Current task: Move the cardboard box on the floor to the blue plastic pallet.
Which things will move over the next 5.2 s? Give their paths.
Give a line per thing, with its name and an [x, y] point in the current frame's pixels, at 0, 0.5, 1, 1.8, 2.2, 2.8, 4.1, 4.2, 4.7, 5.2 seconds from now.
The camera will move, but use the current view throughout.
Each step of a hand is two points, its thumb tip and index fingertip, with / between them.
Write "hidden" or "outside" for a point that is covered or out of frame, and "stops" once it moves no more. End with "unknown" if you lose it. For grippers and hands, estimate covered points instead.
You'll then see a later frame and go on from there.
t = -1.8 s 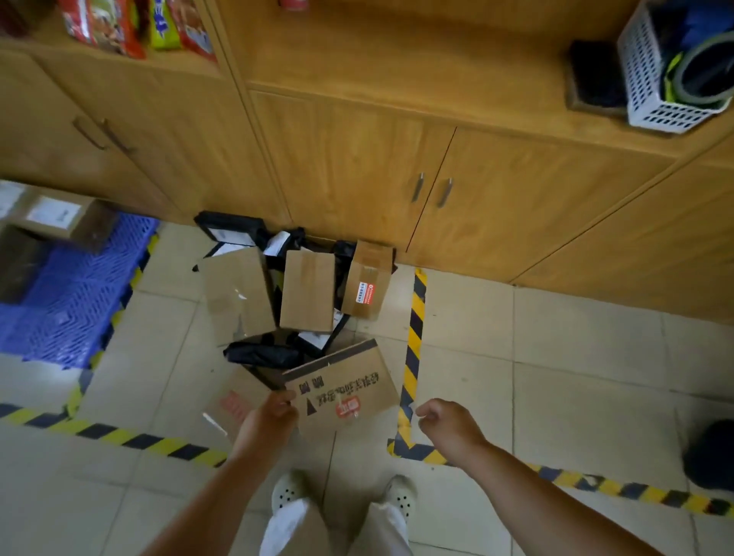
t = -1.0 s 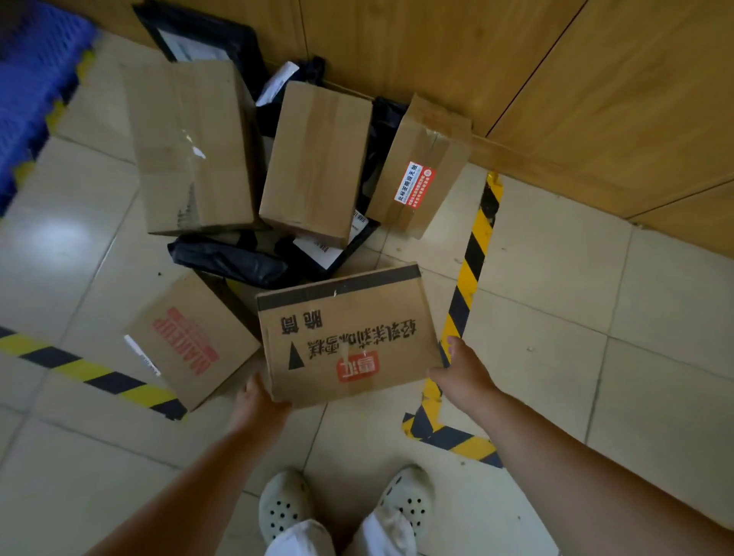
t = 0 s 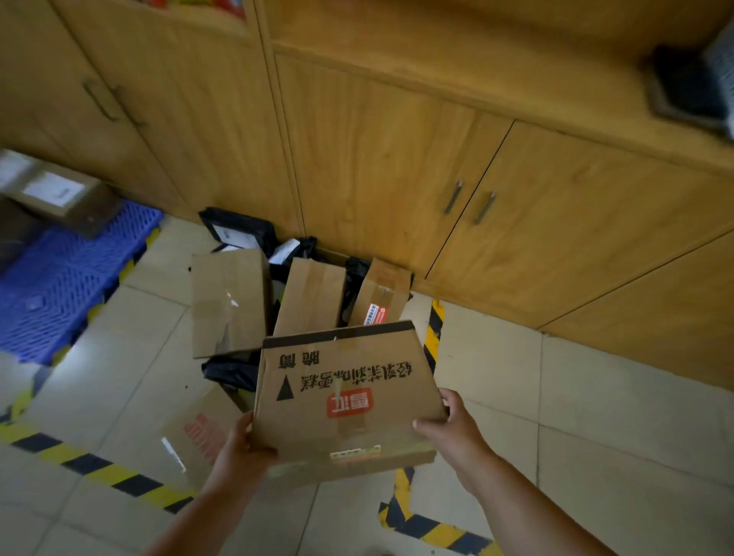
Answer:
cardboard box with black stripe and Chinese print: [347, 399] [396, 214] outside hidden hidden hidden hidden outside outside outside
left hand: [278, 459]/[263, 416] [204, 295]/[190, 201] unknown
right hand: [415, 423]/[430, 393] [581, 231]/[613, 173] unknown

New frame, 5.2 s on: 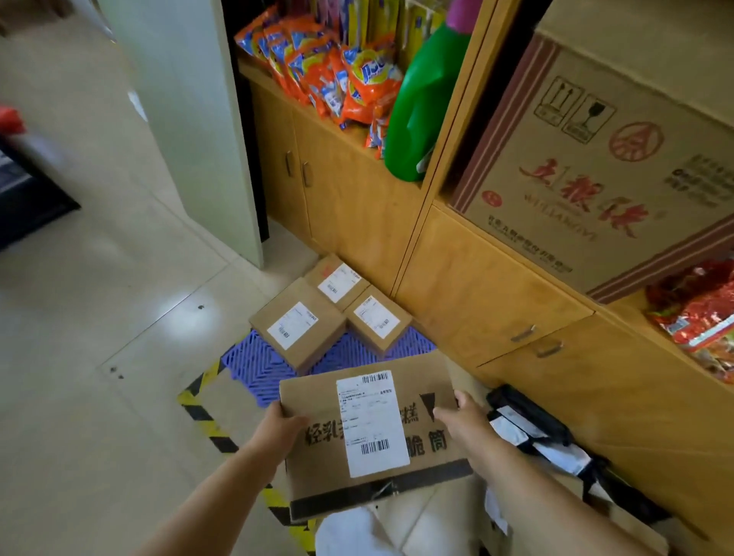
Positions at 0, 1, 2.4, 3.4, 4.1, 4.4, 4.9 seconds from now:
cardboard box with black stripe and Chinese print: [373, 433] [363, 387] [363, 381] [362, 370] stops
left hand: [307, 423]/[296, 409] [339, 342]/[338, 336] [326, 341]/[318, 321] [301, 349]/[292, 323] [303, 350]/[293, 324] [303, 346]/[294, 318] [320, 354]/[315, 329]
right hand: [437, 409]/[442, 396] [385, 398]/[394, 395] [377, 389]/[403, 384] [347, 370]/[375, 344] [348, 372]/[376, 345] [360, 374]/[379, 345] [393, 399]/[418, 381]

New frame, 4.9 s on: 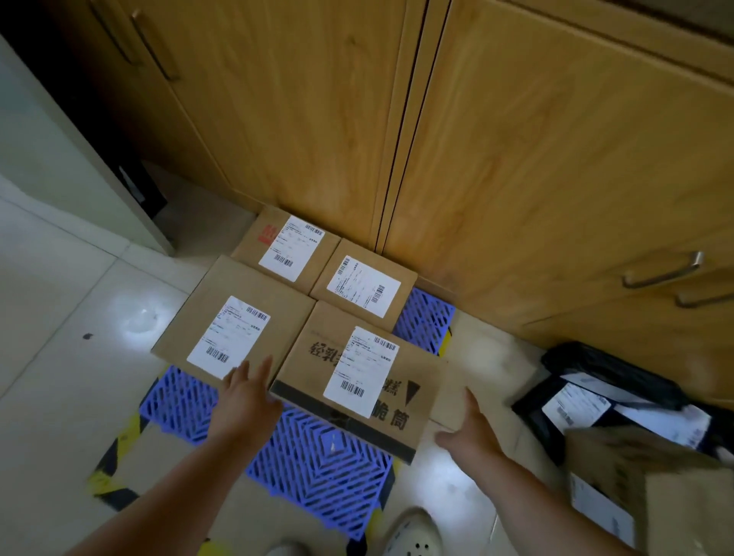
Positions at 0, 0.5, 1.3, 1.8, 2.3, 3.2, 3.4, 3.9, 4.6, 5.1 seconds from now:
left hand: [279, 393]/[261, 346] [299, 399]/[282, 352] [286, 392]/[276, 342] [328, 445]/[346, 358] unknown
right hand: [434, 437]/[466, 387] [406, 435]/[441, 397] [412, 432]/[442, 395] [526, 543]/[565, 474] unknown

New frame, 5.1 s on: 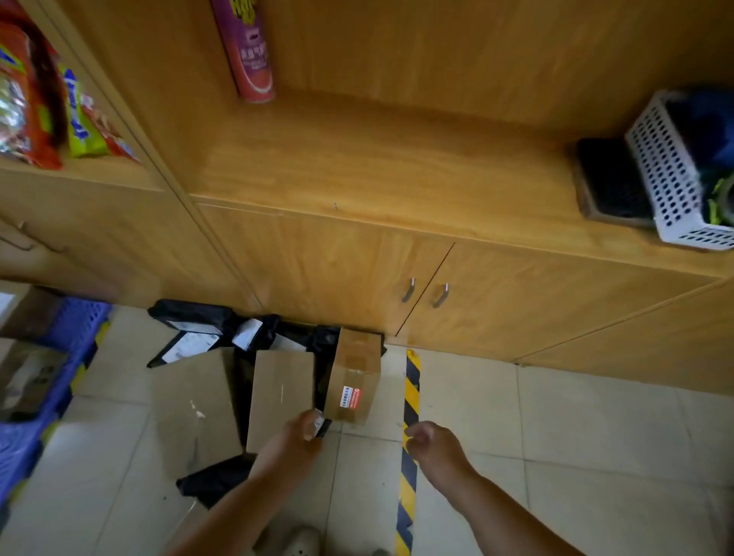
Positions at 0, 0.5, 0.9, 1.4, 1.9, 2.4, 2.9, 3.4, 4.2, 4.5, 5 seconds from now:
small cardboard box with red lettering and red-white sticker: [353, 376] [353, 376] [358, 378] [350, 388] [327, 355] [327, 312] [352, 260] [472, 379] hidden hidden hidden
left hand: [317, 431]/[322, 409] [338, 378]/[330, 359] [336, 377]/[340, 373] [338, 368]/[319, 369] [274, 354]/[240, 339] [78, 369]/[139, 328] outside/[82, 294] unknown
right hand: [410, 442]/[404, 434] [370, 383]/[390, 369] [369, 381]/[372, 374] [365, 376]/[360, 383] [303, 397]/[308, 327] [235, 408]/[219, 269] [569, 322]/[545, 315] outside unknown

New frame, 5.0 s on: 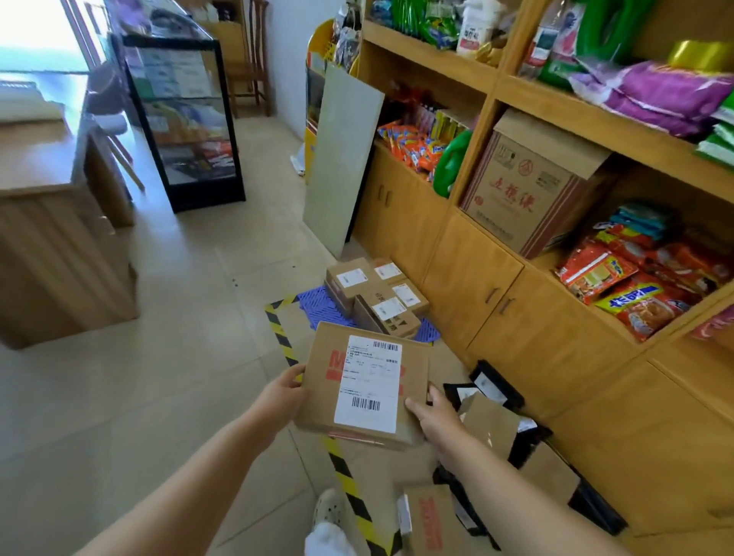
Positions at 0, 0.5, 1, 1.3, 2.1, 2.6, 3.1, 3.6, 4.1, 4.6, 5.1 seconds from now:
small cardboard box with red lettering and red-white sticker: [364, 385] [308, 272] [286, 211] [297, 206] [355, 188] [380, 209] [391, 255] [389, 267] stops
left hand: [305, 394]/[316, 366] [261, 265]/[263, 250] [232, 196]/[251, 185] [249, 180]/[267, 175] [324, 163]/[336, 159] [360, 182]/[368, 186] [372, 234]/[383, 231] [372, 246]/[377, 246] [376, 248]/[375, 250] [378, 248]/[377, 244] [383, 257]/[390, 251]
right hand: [407, 399]/[409, 383] [338, 268]/[342, 264] [302, 210]/[308, 207] [306, 202]/[315, 201] [359, 186]/[371, 184] [370, 192]/[391, 203] [384, 250]/[401, 255] [390, 266]/[400, 266] [391, 266]/[400, 266] [397, 272]/[400, 275] [389, 286]/[393, 288]

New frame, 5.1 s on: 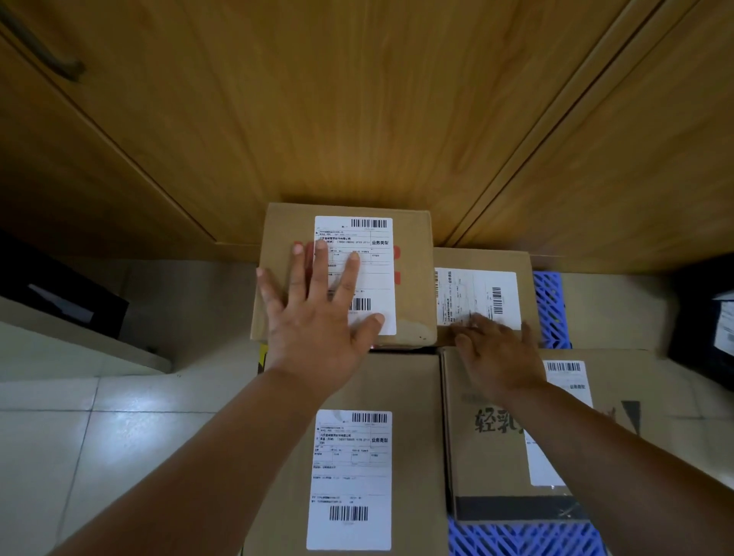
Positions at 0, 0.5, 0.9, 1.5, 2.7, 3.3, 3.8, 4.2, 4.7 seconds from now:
left hand: [378, 309]/[350, 247] [377, 430]/[387, 353] [379, 521]/[354, 408] [376, 482]/[363, 397] unknown
right hand: [461, 343]/[453, 322] [481, 414]/[512, 371] [474, 428]/[509, 396] [476, 438]/[522, 375] unknown

